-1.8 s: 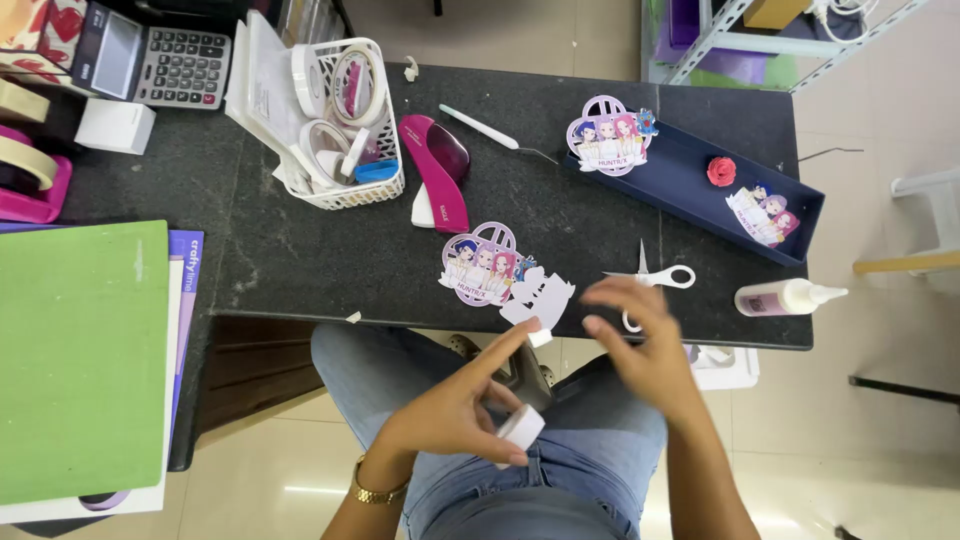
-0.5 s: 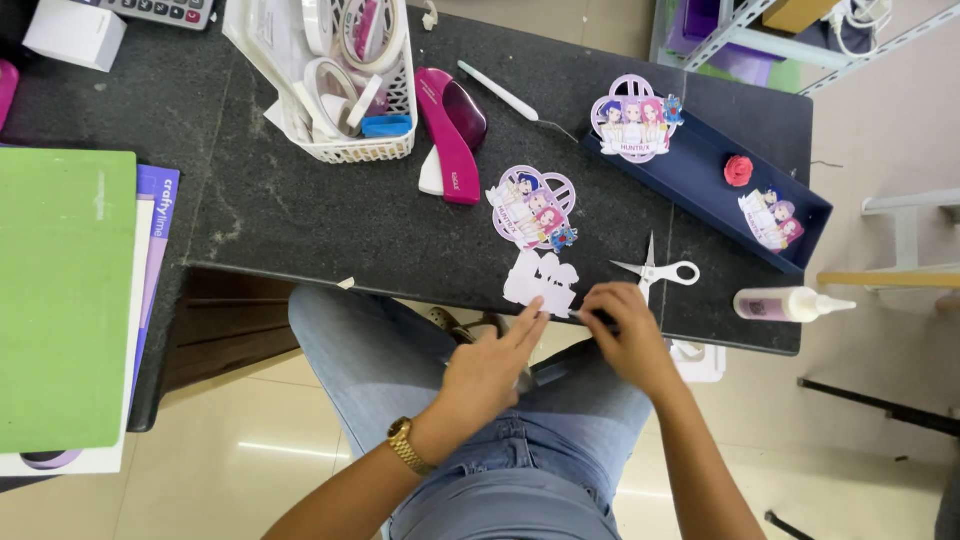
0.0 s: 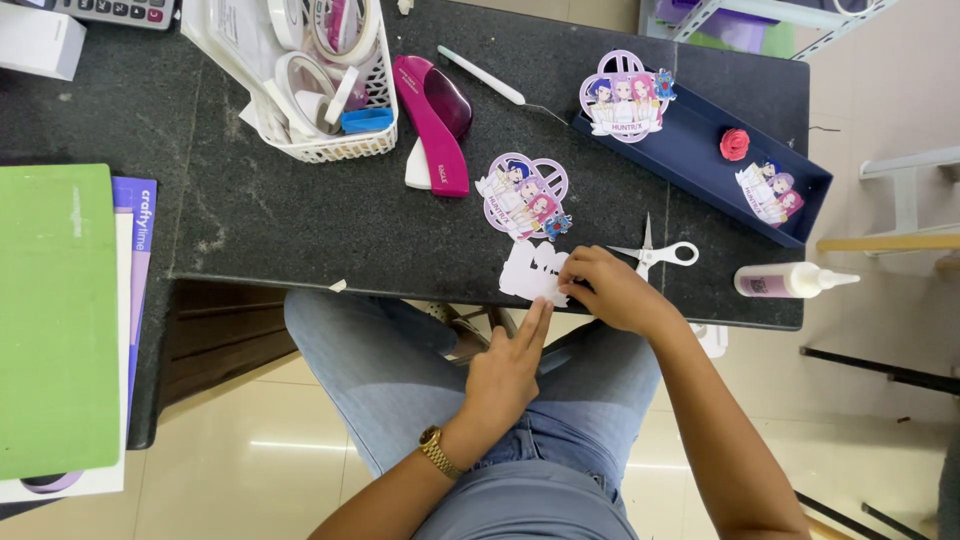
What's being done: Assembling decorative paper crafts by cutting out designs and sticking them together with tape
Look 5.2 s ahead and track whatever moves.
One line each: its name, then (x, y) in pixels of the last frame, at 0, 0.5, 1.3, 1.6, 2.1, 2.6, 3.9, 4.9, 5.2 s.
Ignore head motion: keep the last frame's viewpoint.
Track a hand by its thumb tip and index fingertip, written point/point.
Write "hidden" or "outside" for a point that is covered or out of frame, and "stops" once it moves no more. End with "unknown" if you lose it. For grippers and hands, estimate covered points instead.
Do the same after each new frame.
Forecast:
white foam tape roll: hidden hidden hidden hidden (539, 365) (544, 398) (553, 398) (562, 434) (563, 447)
white scissors: (651, 256) (651, 256) (651, 256) (651, 256) (650, 254) (652, 265) (641, 408) (636, 443) (628, 447)
left hand: (516, 371)/(546, 304) (517, 371)/(548, 303) (512, 366)/(549, 303) (509, 365)/(548, 305) (562, 384)/(555, 341) (563, 437)/(557, 368) (571, 441)/(571, 373) (582, 492)/(595, 404) (577, 507)/(596, 414)
right hand: (567, 289)/(569, 290) (564, 293)/(567, 290) (556, 288)/(563, 283) (553, 288)/(569, 255) (646, 271)/(678, 239) (670, 291)/(675, 264) (646, 461)/(618, 396) (661, 499)/(602, 445) (656, 505)/(599, 456)

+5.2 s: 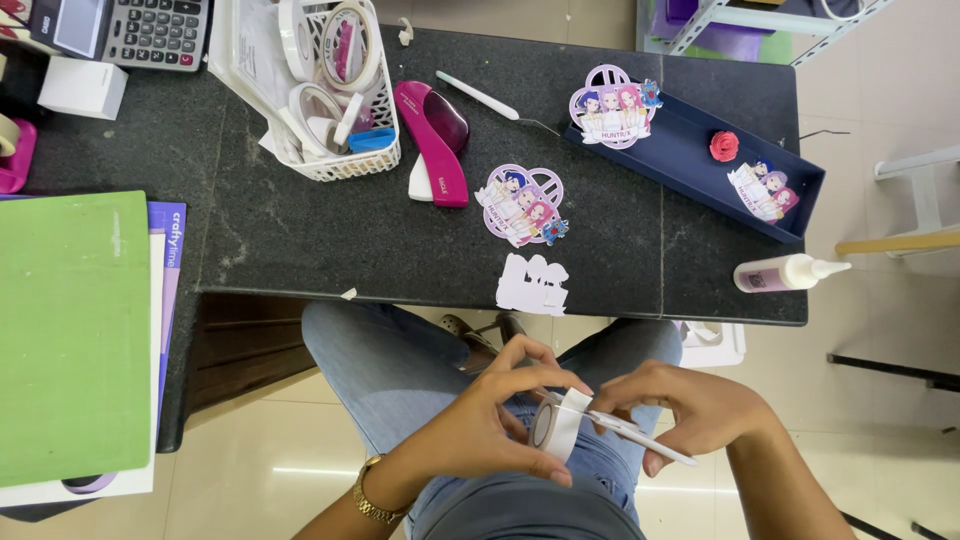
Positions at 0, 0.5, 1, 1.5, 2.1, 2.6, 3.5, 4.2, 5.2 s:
white foam tape roll: (557, 429) (554, 439) (497, 417) (376, 256) stops
white scissors: (619, 428) (620, 436) (650, 373) (616, 339) (578, 352) (590, 299) (644, 251) stops
small white foam tape piece: hidden (574, 407) (633, 339) (608, 307) (588, 336) (719, 351) (631, 324) hidden hidden
left hand: (569, 482)/(587, 395) (554, 488)/(583, 403) (483, 463)/(529, 345) (485, 296)/(439, 231) (582, 363)/(573, 388) (590, 309)/(596, 320) (537, 351)/(542, 300) (496, 330)/(517, 296) (493, 325)/(513, 296)
right hand: (644, 476)/(594, 439) (658, 489)/(586, 439) (642, 445)/(639, 340) (603, 380)/(619, 308) (589, 348)/(593, 325) (724, 361)/(714, 351) (636, 327)/(629, 328) (529, 281)/(530, 282) (522, 280)/(528, 282)

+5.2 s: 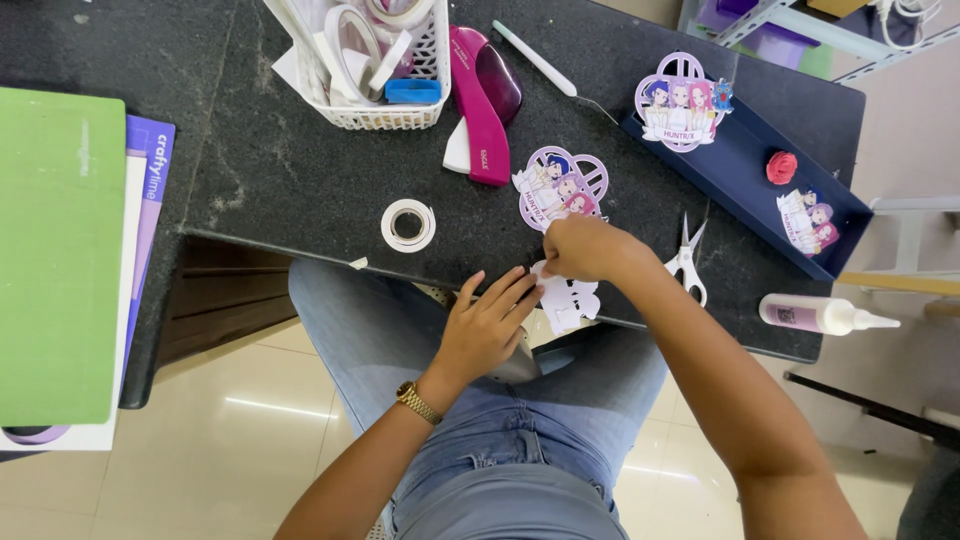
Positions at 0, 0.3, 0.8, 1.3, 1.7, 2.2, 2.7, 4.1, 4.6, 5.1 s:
white-backed character paper cutout: (566, 299) (565, 299) (573, 300) (573, 307) (573, 299) (579, 283) (584, 289) (687, 461) (702, 475) (706, 473)
left hand: (516, 314)/(546, 289) (520, 309)/(544, 289) (525, 310)/(549, 290) (525, 312)/(552, 290) (531, 317)/(551, 289) (530, 321)/(559, 280) (541, 336)/(565, 294) (663, 464)/(672, 414) (679, 478)/(698, 429) (689, 478)/(709, 427)
right hand: (550, 269)/(554, 271) (549, 272)/(557, 267) (564, 270)/(586, 274) (552, 276)/(572, 275) (566, 347)/(568, 326) (578, 320)/(587, 296) (595, 316)/(587, 304) (669, 432)/(692, 428) (681, 440)/(691, 433) (677, 436)/(686, 428)

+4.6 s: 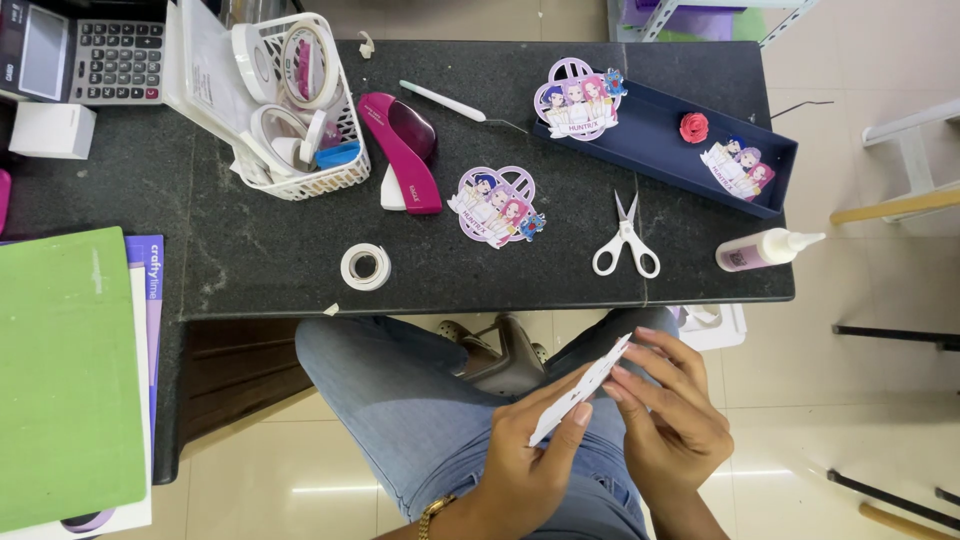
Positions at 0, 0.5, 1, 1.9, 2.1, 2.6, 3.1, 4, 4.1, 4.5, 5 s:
left hand: (585, 406)/(604, 362) (585, 401)/(607, 356) (582, 403)/(597, 356) (586, 402)/(596, 356) (586, 402)/(596, 357) (581, 401)/(589, 355) stops
right hand: (608, 381)/(613, 371) (604, 378)/(608, 368) (604, 375)/(601, 366) (600, 374)/(598, 364) (599, 372)/(598, 368) (600, 366)/(594, 363) (596, 370)/(592, 360) (594, 371)/(592, 360) (594, 370)/(590, 360) (600, 361)/(589, 361) (605, 358)/(592, 358)

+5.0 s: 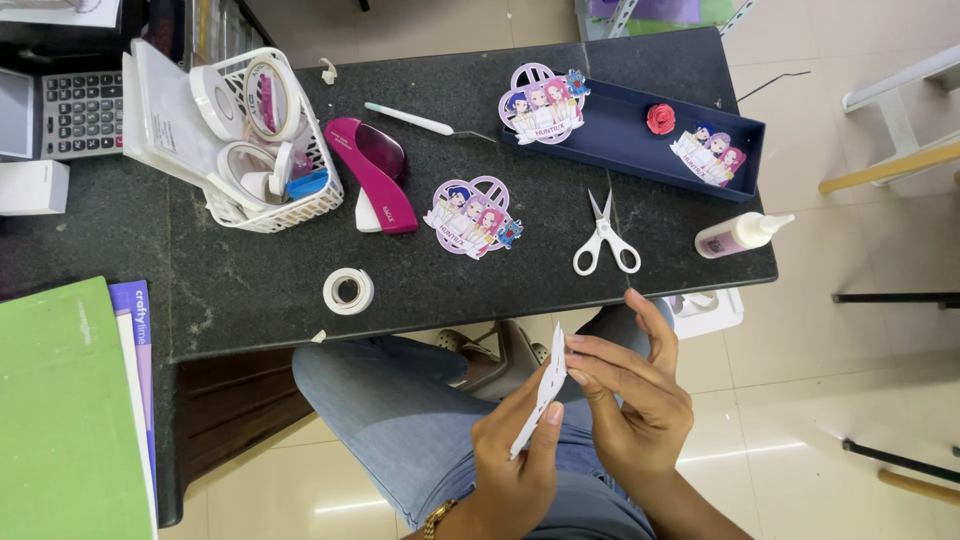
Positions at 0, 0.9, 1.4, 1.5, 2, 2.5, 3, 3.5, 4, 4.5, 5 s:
white-backed character paper cutout: (545, 390) (561, 402) (537, 381) (528, 372) (529, 385) (560, 402) (551, 394) (536, 388) (533, 379) (525, 330) (555, 333)
left hand: (551, 407)/(557, 361) (556, 421)/(560, 360) (542, 392)/(552, 360) (535, 390)/(546, 395) (545, 390)/(548, 366) (564, 402)/(560, 361) (547, 399)/(560, 362) (543, 391)/(551, 375) (543, 387)/(541, 386) (544, 357)/(556, 346) (550, 355)/(568, 368)
right hand: (580, 363)/(566, 365) (586, 368)/(575, 377) (569, 370)/(565, 368) (566, 371)/(562, 369) (562, 377)/(563, 374) (582, 381)/(572, 382) (570, 379)/(568, 374) (566, 379)/(556, 381) (571, 380)/(566, 378) (814, 327)/(813, 332) (790, 289)/(811, 272)

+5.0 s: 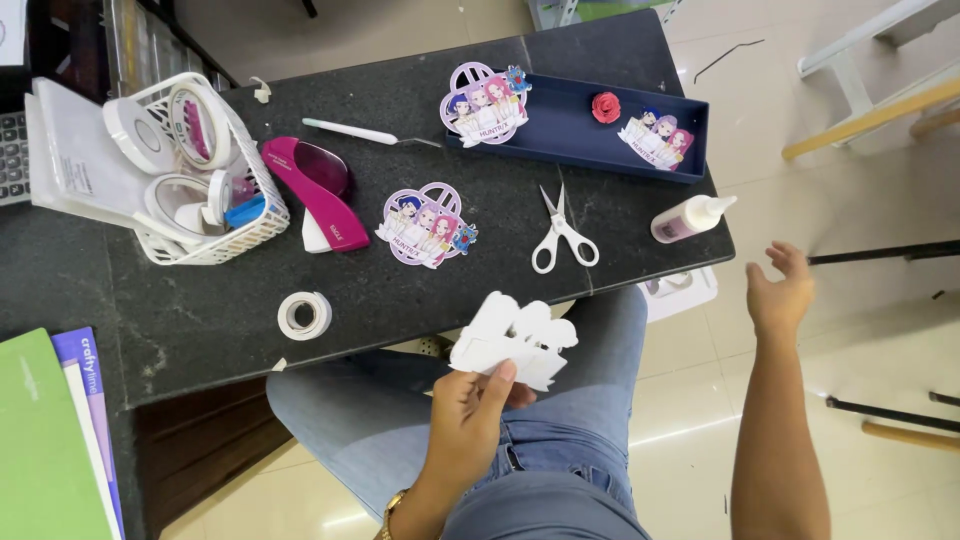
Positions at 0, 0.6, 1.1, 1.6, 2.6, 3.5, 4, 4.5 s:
white-backed character paper cutout: (513, 342) (560, 385) (561, 386) (558, 378) (561, 367) (554, 367) stops
left hand: (509, 366)/(531, 375) (539, 390)/(525, 427) (540, 398)/(544, 412) (533, 385)/(530, 402) (540, 402)/(553, 378) (535, 400)/(544, 380) stops
right hand: (753, 266)/(771, 246) (560, 381)/(563, 380) (560, 390)/(559, 391) (736, 312)/(761, 309) (552, 391)/(557, 385) (549, 392)/(552, 390) stops

